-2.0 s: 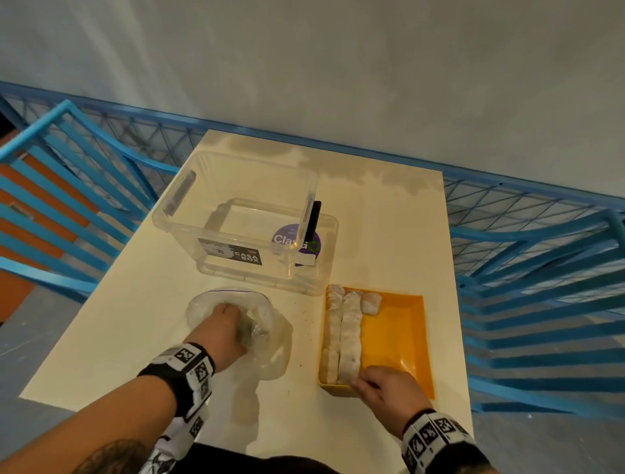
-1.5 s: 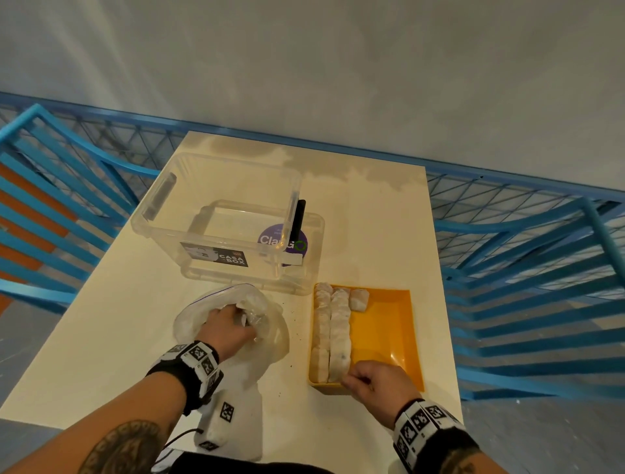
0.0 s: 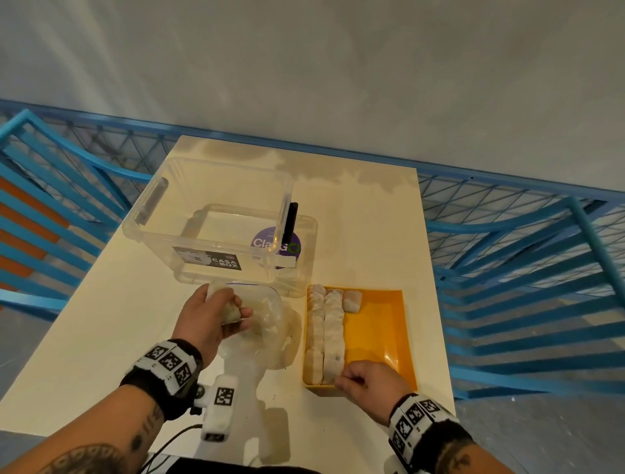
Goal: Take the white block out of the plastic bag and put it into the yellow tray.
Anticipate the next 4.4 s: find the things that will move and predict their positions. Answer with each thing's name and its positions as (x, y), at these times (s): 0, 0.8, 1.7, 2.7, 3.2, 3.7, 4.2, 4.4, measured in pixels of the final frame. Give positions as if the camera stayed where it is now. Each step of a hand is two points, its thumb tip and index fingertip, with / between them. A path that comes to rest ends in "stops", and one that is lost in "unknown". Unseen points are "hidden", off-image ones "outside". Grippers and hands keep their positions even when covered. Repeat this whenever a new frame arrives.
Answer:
clear plastic bag: (250, 318) (234, 311) stops
white block: (229, 312) (333, 300) (358, 311) (350, 311) stops
white block: hidden hidden (310, 293) (300, 319) (301, 304) (320, 305) (351, 324) (357, 349)
left hand: (234, 293)/(233, 294) (356, 324)/(348, 298) (325, 302)/(329, 299) (314, 322)/(306, 312) (306, 315)/(313, 308) (339, 331)/(336, 302) (316, 318)/(314, 318) (312, 325)/(302, 323)
right hand: (334, 379)/(342, 390) (339, 300)/(340, 306) (364, 300)/(363, 297) (352, 303)/(351, 304) (347, 291)/(356, 289) (328, 310)/(333, 309) (350, 318)/(353, 316) (357, 336)/(358, 334)

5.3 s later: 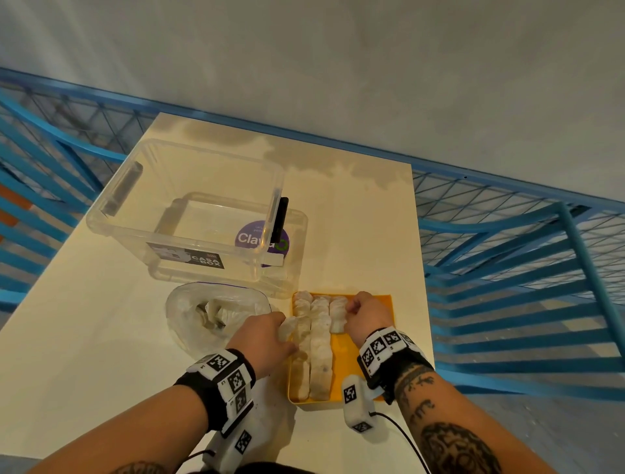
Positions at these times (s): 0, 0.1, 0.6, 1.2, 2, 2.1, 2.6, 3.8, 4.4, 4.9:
clear plastic bag: (215, 315) (215, 315) (215, 315) (215, 315) (215, 315) (215, 315) (215, 315) (227, 324) (209, 318) (209, 318)
white block: (287, 328) (287, 327) (319, 317) (343, 361) (340, 334) (341, 335) (340, 336) (340, 336) hidden hidden
white block: hidden hidden hidden hidden hidden hidden hidden (196, 314) (290, 326) (307, 308)
left hand: (297, 340)/(287, 328) (298, 339)/(287, 329) (327, 327)/(326, 333) (300, 347)/(293, 322) (298, 343)/(294, 317) (298, 345)/(294, 318) (260, 335)/(256, 343) (212, 321)/(201, 321) (289, 345)/(294, 331) (304, 328)/(299, 320)
right hand: (356, 318)/(348, 312) (359, 316)/(350, 310) (325, 314)/(323, 311) (349, 348)/(344, 348) (345, 316)/(348, 308) (344, 320)/(348, 313) (328, 398)/(333, 399) (329, 390)/(332, 399) (302, 322)/(302, 313) (318, 314)/(327, 318)

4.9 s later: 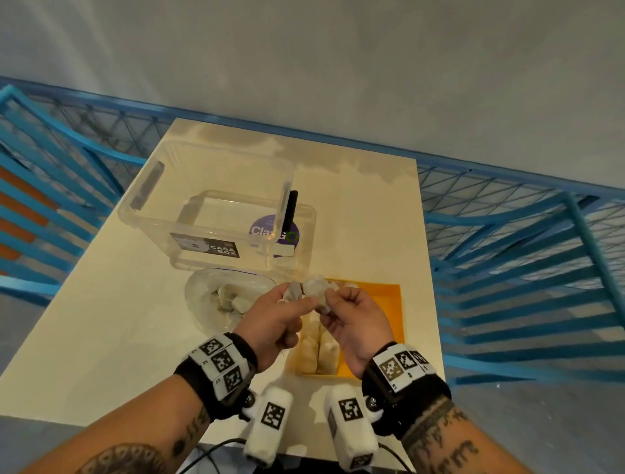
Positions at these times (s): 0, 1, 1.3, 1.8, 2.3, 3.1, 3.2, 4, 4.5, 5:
white block: (317, 291) (349, 331) (350, 330) (349, 329) (348, 327) (348, 327) (348, 327) hidden hidden hidden
white block: (292, 292) (269, 304) (268, 307) (302, 306) (348, 306) (351, 344) (349, 340) stops
white block: hidden hidden hidden hidden hidden (294, 295) (295, 296) (311, 305) (327, 311) (351, 339)
left hand: (314, 304)/(310, 297) (273, 311)/(269, 317) (275, 312)/(271, 319) (321, 313)/(311, 306) (343, 295)/(342, 274) (294, 301)/(300, 286) (296, 301)/(300, 287) (315, 312)/(314, 302) (332, 320)/(327, 317) (312, 314)/(318, 306)
right hand: (327, 292)/(336, 296) (353, 320)/(348, 319) (351, 312)/(349, 311) (311, 300)/(312, 298) (344, 294)/(348, 278) (353, 325)/(351, 327) (350, 322)/(348, 322) (340, 305)/(342, 302) (334, 309)/(335, 308) (359, 333)/(358, 337)

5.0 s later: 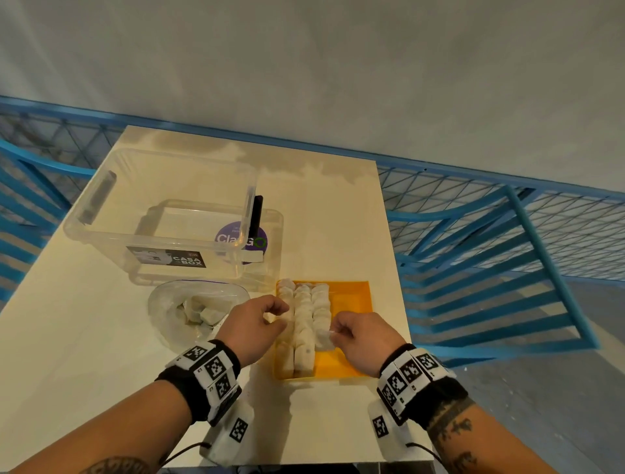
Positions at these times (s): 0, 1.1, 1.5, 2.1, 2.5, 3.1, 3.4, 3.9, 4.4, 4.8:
clear plastic bag: (195, 313) (195, 313) (191, 308) (207, 337) (217, 335) (196, 323) stops
white block: hidden hidden hidden hidden (212, 328) (261, 322) (306, 314) (330, 355) (324, 361) (324, 362)
white block: hidden hidden hidden hidden hidden hidden hidden (267, 344) (263, 330) (283, 317)
left hand: (284, 318)/(290, 309) (260, 312)/(260, 312) (210, 323)/(182, 296) (213, 337)/(213, 344) (215, 327)/(212, 331) (270, 329)/(265, 337) (310, 328)/(309, 330) (278, 332)/(282, 328) (269, 337)/(271, 322) (281, 333)/(289, 303)
right hand: (332, 331)/(331, 335) (329, 330)/(336, 318) (316, 361)/(320, 372) (316, 362)/(323, 377) (317, 362)/(322, 378) (291, 343)/(294, 322) (307, 304)/(306, 306) (332, 345)/(329, 343) (323, 351)/(325, 346) (320, 322)/(325, 320)

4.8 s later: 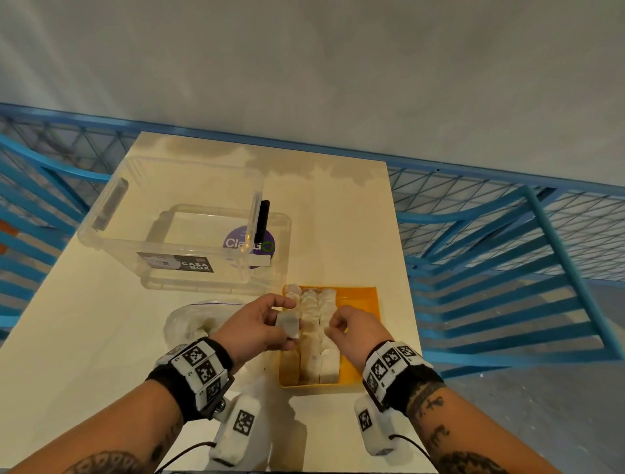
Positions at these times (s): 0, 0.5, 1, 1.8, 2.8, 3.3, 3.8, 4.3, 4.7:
clear plastic bag: (202, 326) (202, 326) (202, 326) (202, 326) (202, 326) (224, 339) (224, 327) (227, 353) (213, 353)
white block: (288, 324) (309, 319) (320, 334) (352, 324) (344, 303) stops
left hand: (286, 341)/(294, 309) (301, 331)/(305, 296) (309, 328)/(310, 330) (289, 315)/(286, 290) (286, 317)/(287, 289) (197, 308)/(197, 286) (190, 325)/(187, 329) (205, 341)/(207, 334) (215, 353)/(212, 339)
right hand: (325, 329)/(331, 326) (314, 309)/(317, 310) (323, 315)/(321, 320) (356, 313)/(351, 313) (349, 287)/(357, 288) (312, 376)/(322, 382) (312, 375)/(324, 387) stops

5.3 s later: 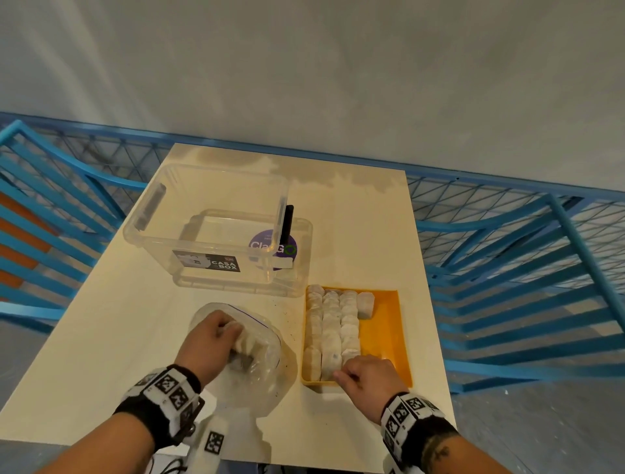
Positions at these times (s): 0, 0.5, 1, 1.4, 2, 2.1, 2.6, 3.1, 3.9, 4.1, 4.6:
clear plastic bag: (244, 352) (220, 332) stops
white block: hidden (293, 316) (332, 311) (358, 310) (355, 332) (359, 333) (368, 323) (365, 314) hidden hidden hidden
white block: hidden hidden hidden (327, 317) (322, 355) (317, 355) hidden hidden (331, 319) (325, 333) (354, 318)
left hand: (236, 326)/(234, 334) (287, 300)/(287, 308) (332, 291)/(330, 303) (330, 285)/(338, 299) (355, 326)/(348, 336) (346, 322)/(342, 324) (312, 313)/(302, 302) (312, 314)/(301, 302) (339, 295)/(341, 292) (333, 293)/(336, 299) (330, 286)/(338, 295)
right hand: (334, 372)/(348, 386) (315, 324)/(314, 325) (331, 316)/(333, 319) (353, 303)/(357, 308) (352, 325)/(352, 320) (357, 326)/(358, 324) (370, 312)/(368, 311) (367, 301)/(369, 299) (335, 324)/(337, 317) (345, 322)/(348, 323) (349, 323)/(352, 327)

